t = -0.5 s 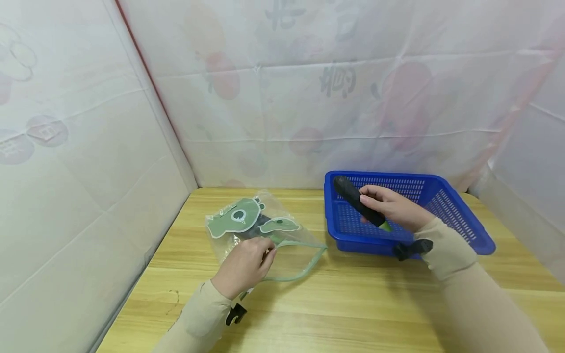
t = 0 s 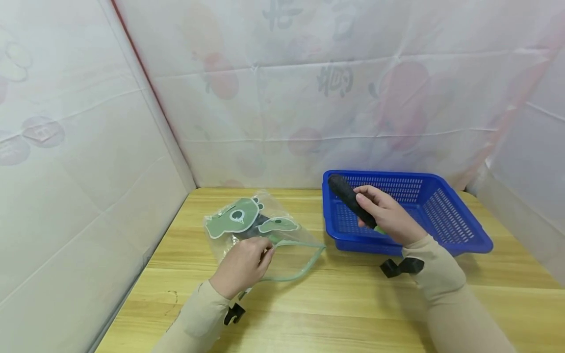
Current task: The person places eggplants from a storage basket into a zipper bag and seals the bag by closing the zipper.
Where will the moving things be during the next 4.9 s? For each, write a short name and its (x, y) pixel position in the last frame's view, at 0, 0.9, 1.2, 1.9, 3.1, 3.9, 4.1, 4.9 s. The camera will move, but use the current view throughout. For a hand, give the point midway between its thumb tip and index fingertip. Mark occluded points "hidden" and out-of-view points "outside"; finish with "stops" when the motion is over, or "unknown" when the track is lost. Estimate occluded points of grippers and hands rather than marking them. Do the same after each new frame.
dark eggplant with green stem: (353, 203) (340, 217) (339, 226) (323, 243) (291, 262) (276, 259) (275, 258) (269, 253)
right hand: (365, 196) (357, 222) (357, 229) (342, 246) (312, 266) (296, 264) (294, 262) (280, 256)

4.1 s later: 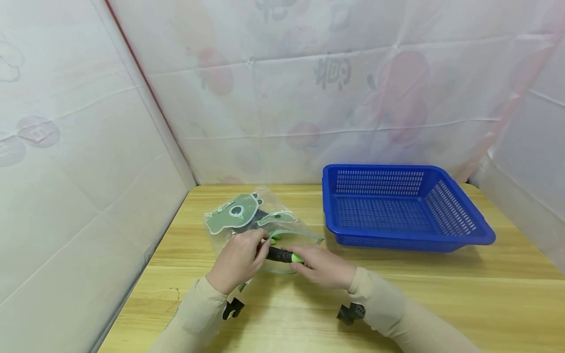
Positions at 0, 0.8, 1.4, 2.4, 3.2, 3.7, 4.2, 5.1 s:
right hand: (293, 257) (279, 251) (271, 255) unknown

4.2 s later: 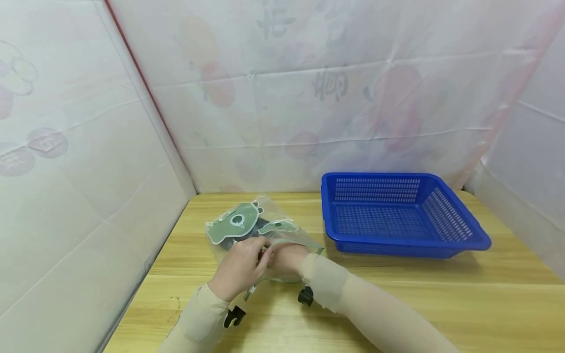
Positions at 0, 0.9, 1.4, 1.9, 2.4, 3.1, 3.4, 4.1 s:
left hand: (279, 251) (277, 250) (280, 244) (282, 252) (265, 251) (263, 251) (266, 258) (268, 261)

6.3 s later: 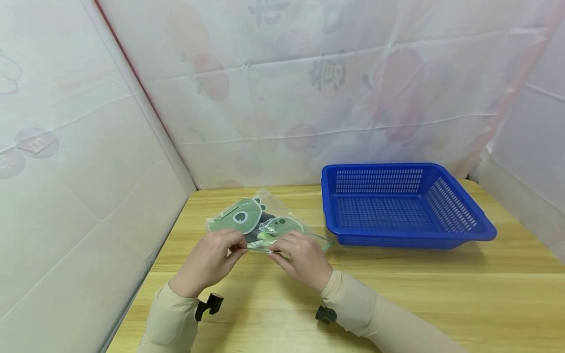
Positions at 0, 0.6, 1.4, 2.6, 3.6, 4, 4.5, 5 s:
clear zipper bag with green bear print: (260, 225) (257, 224) (252, 222) (248, 221) (246, 223) stops
left hand: (253, 254) (251, 254) (251, 255) (245, 247) (236, 243) stops
right hand: (277, 255) (280, 251) (285, 246) (291, 239) (297, 238) (302, 237) (309, 236) (313, 237)

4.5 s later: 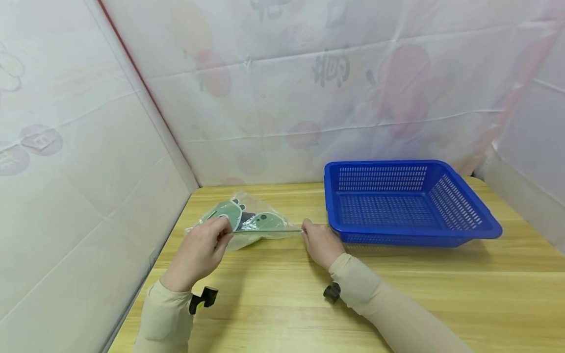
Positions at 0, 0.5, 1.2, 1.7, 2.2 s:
left hand: (236, 239) (234, 238) (232, 238) (238, 243) (255, 252)

